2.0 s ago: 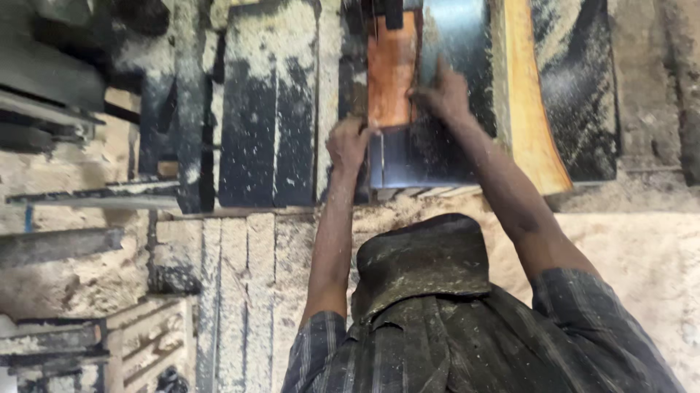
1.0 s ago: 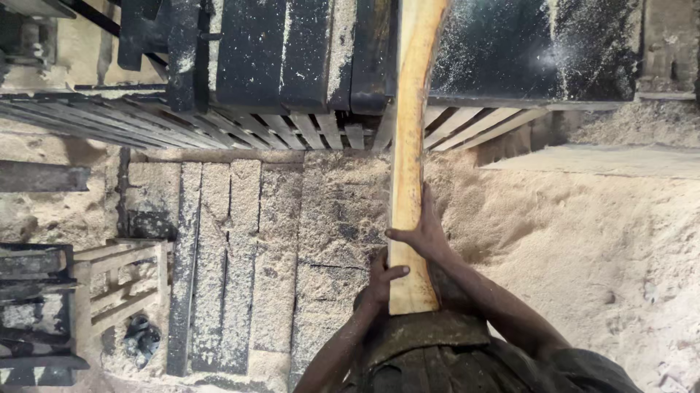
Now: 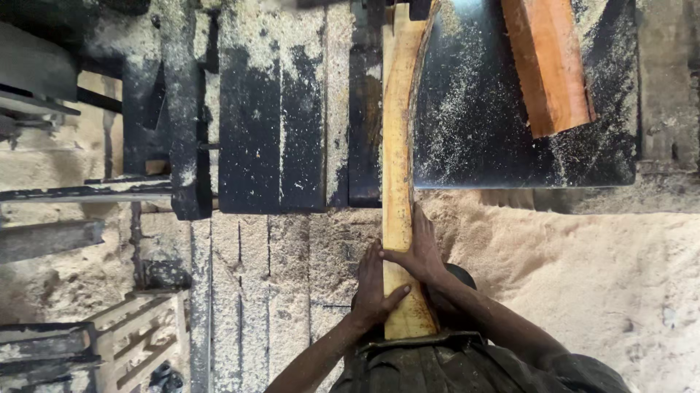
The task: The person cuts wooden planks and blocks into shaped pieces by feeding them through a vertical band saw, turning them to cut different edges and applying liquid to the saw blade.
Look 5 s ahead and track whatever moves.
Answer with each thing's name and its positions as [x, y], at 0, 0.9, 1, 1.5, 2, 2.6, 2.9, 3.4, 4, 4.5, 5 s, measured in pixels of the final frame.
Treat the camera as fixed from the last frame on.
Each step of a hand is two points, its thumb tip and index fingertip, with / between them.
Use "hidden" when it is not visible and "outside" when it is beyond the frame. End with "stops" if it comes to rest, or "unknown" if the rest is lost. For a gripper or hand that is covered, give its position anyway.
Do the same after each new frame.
reddish-orange plank with a split edge: [547, 55] [547, 55] [547, 55] [547, 55] [547, 55] [547, 55] [535, 29] [436, 209] [398, 181] [385, 99] [389, 71]
curved yellow plank: [399, 158] [392, 107] [393, 106] [391, 101] [389, 79] [393, 37] [396, 30] hidden hidden [549, 15] [549, 15]
left hand: [408, 286]/[380, 245] [393, 190]/[366, 157] [394, 186]/[367, 154] [400, 236]/[370, 195] [393, 204]/[367, 165] [403, 115]/[371, 76] [386, 98]/[360, 66] [426, 287]/[417, 260] [400, 273]/[401, 252] [399, 214]/[374, 184] [392, 145]/[373, 119]
right hand: [381, 255]/[420, 203] [380, 168]/[408, 126] [380, 162]/[409, 122] [400, 216]/[424, 184] [397, 189]/[416, 160] [409, 98]/[419, 80] [509, 73]/[566, 19] [425, 259]/[461, 219] [400, 228]/[428, 188] [398, 177]/[430, 140] [393, 109]/[421, 68]

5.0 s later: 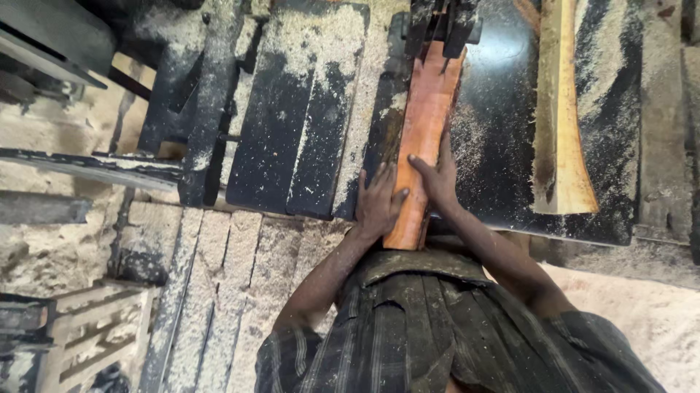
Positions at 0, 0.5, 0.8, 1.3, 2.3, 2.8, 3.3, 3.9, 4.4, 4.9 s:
reddish-orange plank with a split edge: [424, 131] [425, 116] [426, 113] [436, 72] [502, 91] [536, 101] stops
curved yellow plank: [559, 104] [559, 104] [559, 104] [559, 104] [410, 239] [400, 213] [410, 175] [405, 133] [404, 129] [406, 113]
left hand: [406, 191]/[392, 165] [403, 216]/[385, 182] [396, 215]/[384, 189] [408, 151]/[401, 129] [401, 366]/[396, 325] [397, 340]/[393, 305] [405, 313]/[398, 276] [411, 249]/[382, 197] [412, 225]/[382, 175] [400, 246]/[376, 202]
right hand: [413, 159]/[443, 129] [415, 172]/[441, 149] [415, 186]/[432, 169] [430, 117]/[447, 99] [383, 330]/[428, 276] [373, 306]/[417, 252] [383, 270]/[420, 221] [388, 192]/[415, 167] [390, 176]/[409, 152] [397, 217]/[417, 191]

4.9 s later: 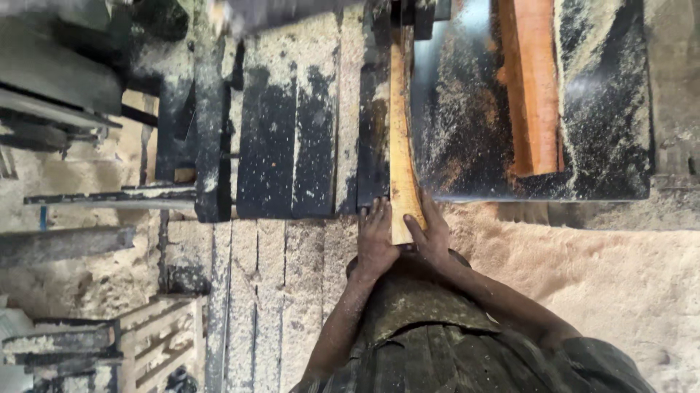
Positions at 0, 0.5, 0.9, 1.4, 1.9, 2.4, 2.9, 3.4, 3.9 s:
reddish-orange plank with a split edge: [533, 79] [533, 79] [539, 73] [445, 210] [417, 189] [414, 155] [414, 111] [412, 92] [410, 91]
curved yellow plank: [401, 115] [414, 71] [412, 49] hidden hidden hidden hidden hidden hidden
left hand: [414, 243]/[385, 203] [416, 159]/[401, 118] [416, 148]/[399, 122] [439, 320]/[431, 287] [413, 313]/[410, 284] [410, 283]/[395, 237] [424, 242]/[394, 183] [420, 192]/[392, 135] [399, 192]/[388, 169]
right hand: [407, 216]/[425, 188] [412, 133]/[433, 107] [520, 102]/[564, 73] [417, 293]/[468, 244] [395, 290]/[438, 241] [395, 254]/[436, 213] [403, 189]/[432, 160] [399, 141]/[431, 107] [423, 154]/[425, 140]

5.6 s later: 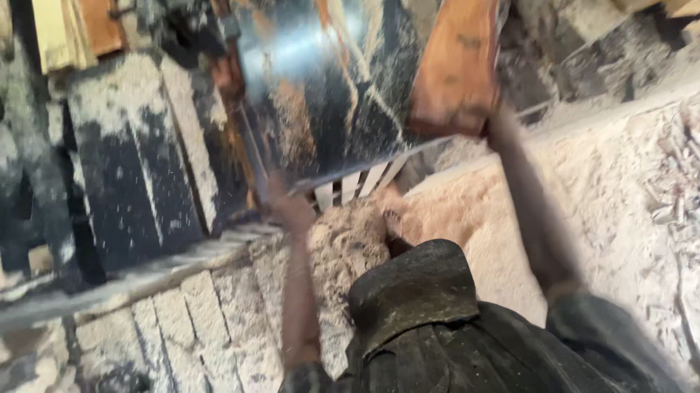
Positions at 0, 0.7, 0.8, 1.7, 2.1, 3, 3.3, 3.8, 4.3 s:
wide reddish plank with a knot and wavy edge: [459, 60] [340, 217] [331, 218] [280, 151] [259, 130] [240, 111] [236, 95] [233, 70] [220, 50]
left hand: [301, 186]/[285, 174] [373, 305]/[375, 290] [368, 304]/[371, 288] [320, 245]/[305, 230] [301, 206]/[280, 193] [313, 229]/[284, 213] [301, 216]/[281, 206] [289, 198]/[271, 177] [273, 145]/[248, 126]
right hand: [469, 111]/[482, 88] [413, 303]/[409, 256] [407, 301]/[402, 252] [373, 246]/[373, 199] [353, 212]/[348, 172] [324, 193]/[337, 161] [323, 183]/[333, 154] [314, 153]/[322, 127] [284, 103]/[287, 72]

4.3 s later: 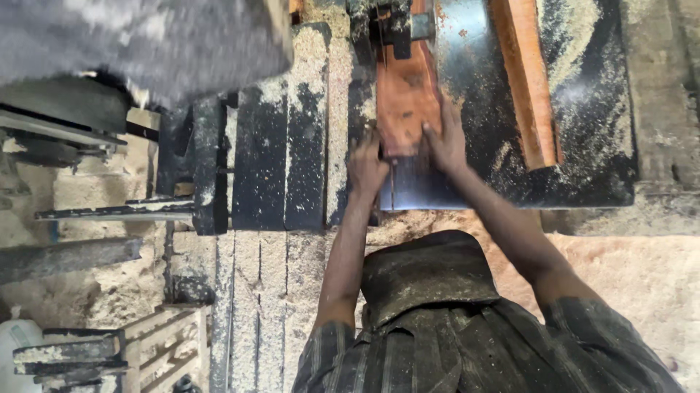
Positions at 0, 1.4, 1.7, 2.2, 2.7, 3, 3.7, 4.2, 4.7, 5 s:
reddish-orange plank with a split edge: [527, 76] [391, 174] [388, 149] [390, 137] [375, 131] [386, 115] [377, 84] [376, 79] [367, 99] hidden
wide reddish plank with a knot and wavy edge: [407, 71] hidden [515, 91] [515, 91] [515, 91] [515, 91] [515, 91] [519, 82] [434, 204] [394, 254]
left hand: [391, 155]/[377, 128] [408, 310]/[380, 268] [401, 297]/[385, 254] [394, 271]/[381, 232] [390, 276]/[367, 243] [396, 255]/[372, 219] [386, 192]/[365, 155] [393, 156]/[361, 117] [433, 279]/[438, 259] [403, 354]/[409, 328]
right hand: [426, 124]/[445, 93] [375, 233]/[407, 186] [367, 217]/[411, 173] [369, 187]/[405, 147] [368, 238]/[393, 206] [378, 210]/[402, 185] [373, 142]/[399, 119] [489, 108]/[548, 63] [431, 231]/[471, 186] [405, 307]/[430, 258]

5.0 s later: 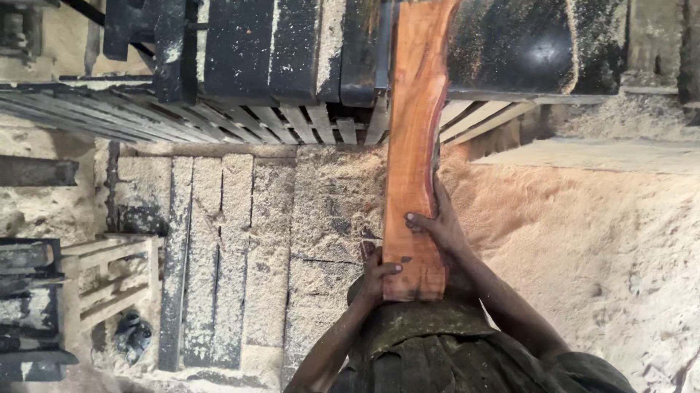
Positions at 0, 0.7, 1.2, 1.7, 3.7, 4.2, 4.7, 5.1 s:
wide reddish plank with a knot and wavy edge: [416, 142] [409, 30] outside outside outside outside outside hidden
thick pale yellow timber block: hidden hidden hidden hidden outside outside outside [556, 173]
left hand: [397, 266]/[402, 246] [386, 204]/[390, 189] [389, 148]/[387, 135] [385, 139]/[362, 125] [472, 129]/[456, 96] [483, 108]/[468, 81] [481, 123]/[465, 94] [535, 243]/[510, 192]
right hand: [408, 213]/[436, 171] [405, 132]/[431, 99] [405, 72]/[435, 40] [415, 85]/[439, 54] outside outside [641, 175]/[678, 174] [502, 304]/[515, 269]

